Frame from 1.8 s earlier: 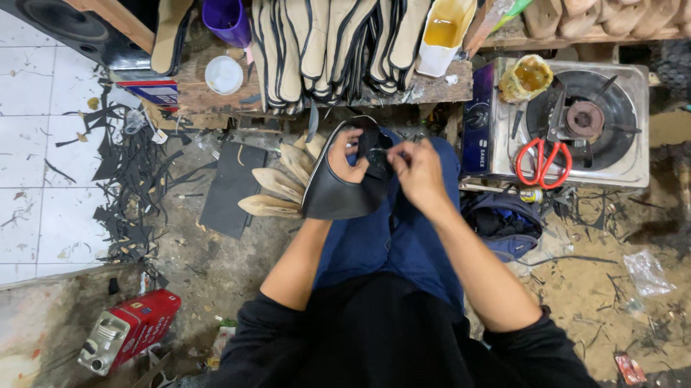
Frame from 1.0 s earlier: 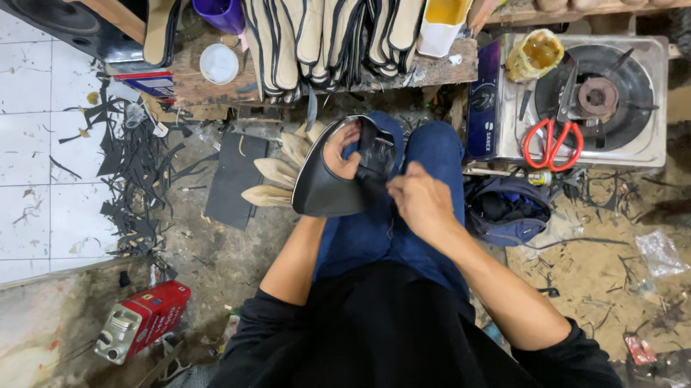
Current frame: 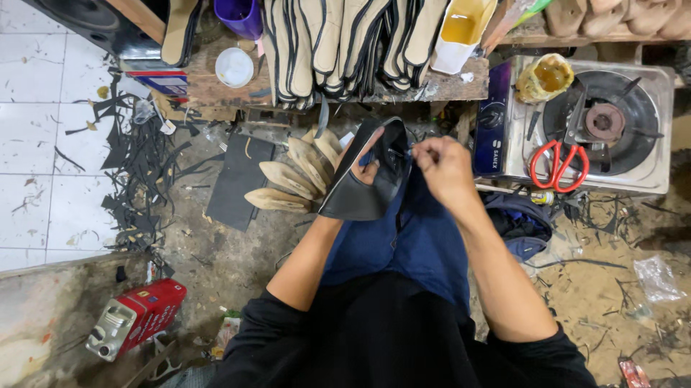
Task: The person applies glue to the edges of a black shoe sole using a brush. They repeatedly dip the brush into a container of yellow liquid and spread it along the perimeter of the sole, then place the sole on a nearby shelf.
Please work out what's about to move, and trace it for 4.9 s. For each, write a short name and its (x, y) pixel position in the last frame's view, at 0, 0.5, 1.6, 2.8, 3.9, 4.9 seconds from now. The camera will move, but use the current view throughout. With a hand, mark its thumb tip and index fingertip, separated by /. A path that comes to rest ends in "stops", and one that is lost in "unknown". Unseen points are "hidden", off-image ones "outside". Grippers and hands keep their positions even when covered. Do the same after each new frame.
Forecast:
black leather shoe upper: (363, 180) (363, 181) (389, 204) (424, 207) (430, 237) (461, 261)
black and blue toothbrush: (412, 154) (411, 158) (443, 154) (457, 145) (440, 172) (466, 197)
left hand: (375, 165)/(381, 128) (376, 166)/(382, 129) (395, 167)/(393, 161) (417, 193)/(415, 188) (401, 192)/(404, 180) (427, 208)/(428, 192)
right hand: (417, 154)/(415, 151) (413, 163)/(412, 162) (407, 181)/(451, 120) (420, 170)/(449, 118) (416, 199)/(439, 140) (437, 222)/(460, 169)

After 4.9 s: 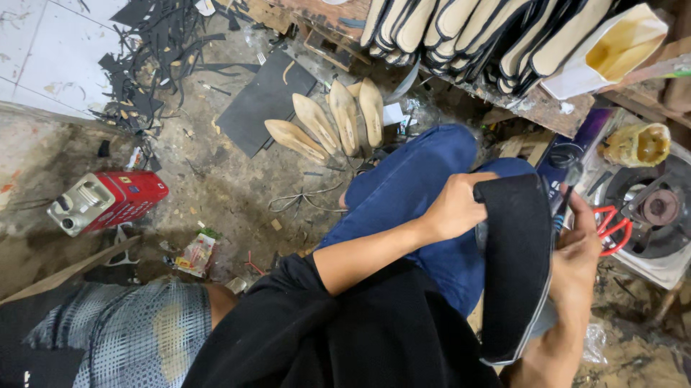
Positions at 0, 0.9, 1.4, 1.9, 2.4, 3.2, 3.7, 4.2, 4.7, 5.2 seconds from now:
black leather shoe upper: (516, 264) (520, 265) (464, 198) (469, 235) (469, 228) (393, 160) (399, 161) (407, 169) (408, 154) (458, 93)
black and blue toothbrush: (561, 207) (597, 204) (615, 196) (567, 193) (593, 198) (668, 190) (684, 173) (613, 75) (655, 61) (671, 106)
left hand: (499, 200)/(507, 186) (496, 221)/(498, 211) (499, 157)/(495, 149) (506, 175)/(495, 186) (515, 181)/(512, 181) (459, 137)/(454, 148) (473, 148)/(469, 138) (461, 150)/(463, 140) (458, 125)/(458, 115) (492, 130)/(502, 109)
right hand: (519, 219)/(565, 178) (601, 202)/(593, 170) (566, 190)/(597, 166) (509, 201)/(581, 167) (556, 190)/(596, 166) (669, 187)/(682, 183) (676, 173)/(689, 168) (622, 77)/(630, 74) (658, 76)/(654, 76) (667, 120)/(680, 109)

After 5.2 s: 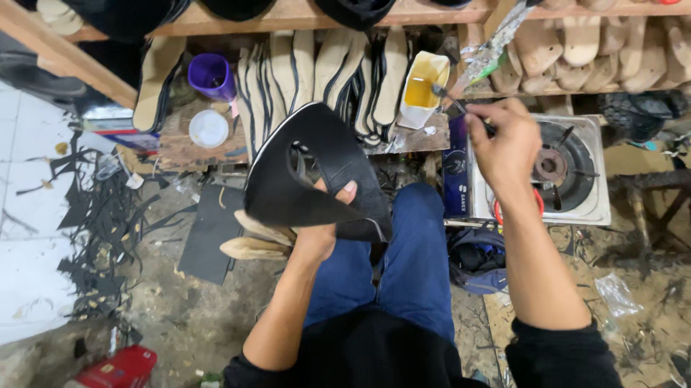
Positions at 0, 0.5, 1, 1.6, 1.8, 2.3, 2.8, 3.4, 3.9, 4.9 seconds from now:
black leather shoe upper: (313, 175) (302, 178) (301, 211) (336, 260) (358, 269) (318, 262) (346, 270) (337, 251) (303, 268) (344, 230)
black and blue toothbrush: (464, 110) (440, 180) (435, 196) (429, 217) (433, 214) (444, 222) (432, 215) (425, 229) (430, 85) (424, 189)
left hand: (351, 187)/(354, 168) (372, 199)/(380, 184) (362, 201)/(368, 182) (359, 200)/(357, 181) (348, 202)/(347, 184) (339, 197)/(338, 182) (337, 199)/(338, 187) (284, 185)/(291, 164) (323, 203)/(292, 167) (354, 189)/(365, 186)
right hand: (469, 120)/(470, 109) (439, 185)/(443, 173) (436, 201)/(442, 191) (434, 222)/(437, 212) (438, 223)/(442, 213) (442, 223)/(445, 214) (433, 220)/(436, 208) (429, 226)/(430, 217) (436, 84)/(439, 80) (425, 197)/(428, 183)

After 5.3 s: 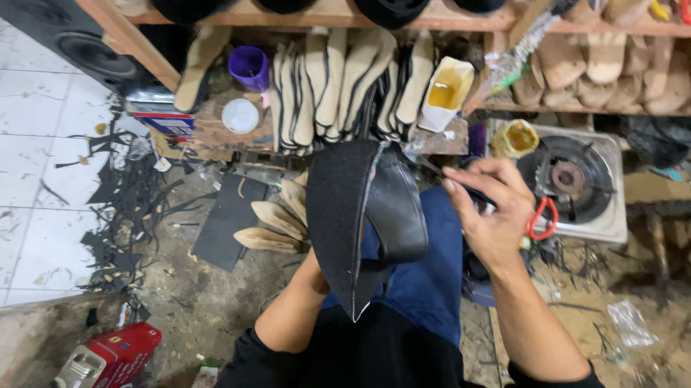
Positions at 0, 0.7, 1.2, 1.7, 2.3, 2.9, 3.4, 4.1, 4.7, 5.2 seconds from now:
black leather shoe upper: (363, 218) (352, 220) (363, 209) (357, 221) (353, 217) (331, 209) (305, 195) (306, 194) (347, 198) (327, 204)
black and blue toothbrush: (449, 179) (437, 190) (469, 188) (443, 188) (441, 195) (439, 201) (481, 108) (474, 108) (452, 180) (451, 194)
left hand: (375, 180)/(385, 176) (344, 159)/(350, 156) (374, 178)/(377, 162) (389, 212)/(386, 179) (384, 204)/(380, 173) (362, 190)/(356, 166) (350, 199)/(343, 181) (342, 184)/(342, 176) (385, 201)/(386, 198) (361, 195)/(361, 186)
right hand: (448, 186)/(452, 170) (442, 202)/(443, 187) (413, 204)/(421, 200) (444, 191)/(446, 173) (442, 201)/(444, 184) (444, 209)/(444, 192) (486, 124)/(488, 110) (481, 112)/(485, 108) (455, 183)/(455, 169) (461, 202)/(463, 188)

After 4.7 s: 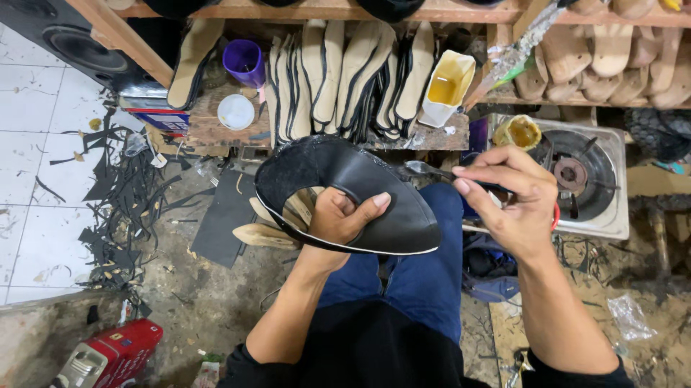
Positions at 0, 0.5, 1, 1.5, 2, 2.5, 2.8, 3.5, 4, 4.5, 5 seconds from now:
black leather shoe upper: (345, 196) (326, 203) (300, 234) (311, 220) (302, 212) (346, 212) (349, 220) (355, 226) (360, 209) (365, 211) (358, 197)
black and blue toothbrush: (453, 178) (452, 192) (459, 192) (468, 99) (471, 101) (465, 157) (467, 156) (456, 190) (455, 192) (445, 192) (443, 228)
left hand: (385, 199)/(386, 195) (361, 194)/(360, 184) (346, 191)/(341, 183) (362, 202)/(360, 220) (349, 194)/(357, 194) (393, 195)/(401, 206) (397, 198)/(397, 221) (370, 181)/(374, 175) (379, 194)/(371, 187) (379, 181)/(369, 185) (364, 164)/(348, 138)
right hand: (456, 181)/(456, 167) (462, 200)/(464, 186) (468, 198)/(470, 184) (475, 99)/(475, 95) (477, 86)/(487, 84) (470, 170)/(475, 153) (470, 172)/(475, 154) (459, 201)/(463, 185) (455, 199)/(462, 182) (453, 210)/(456, 196) (445, 235)/(444, 220)

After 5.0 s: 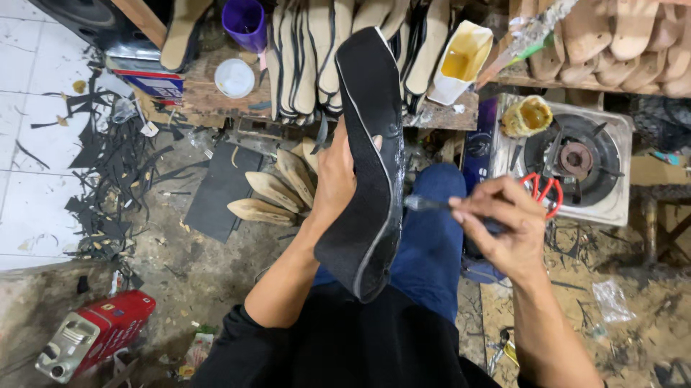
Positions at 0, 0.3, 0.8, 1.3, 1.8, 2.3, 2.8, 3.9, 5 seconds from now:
black leather shoe upper: (367, 172) (363, 161) (359, 155) (339, 163) (352, 167) (377, 79) outside hidden hidden
black and blue toothbrush: (453, 208) (451, 211) (437, 220) (464, 159) (502, 105) (468, 206) (542, 176) (537, 158) (547, 182)
left hand: (375, 138)/(360, 109) (355, 137)/(348, 97) (365, 122)/(349, 93) (395, 170)/(394, 135) (409, 198)/(420, 165) (406, 72)/(387, 39) (401, 114)/(439, 74) unknown
right hand: (454, 216)/(455, 199) (456, 223)/(456, 206) (438, 226)/(438, 212) (467, 169)/(471, 152) (500, 124)/(520, 95) (407, 195)/(440, 151) (435, 143)/(499, 86) (464, 151)/(494, 110) (502, 167)/(521, 141)

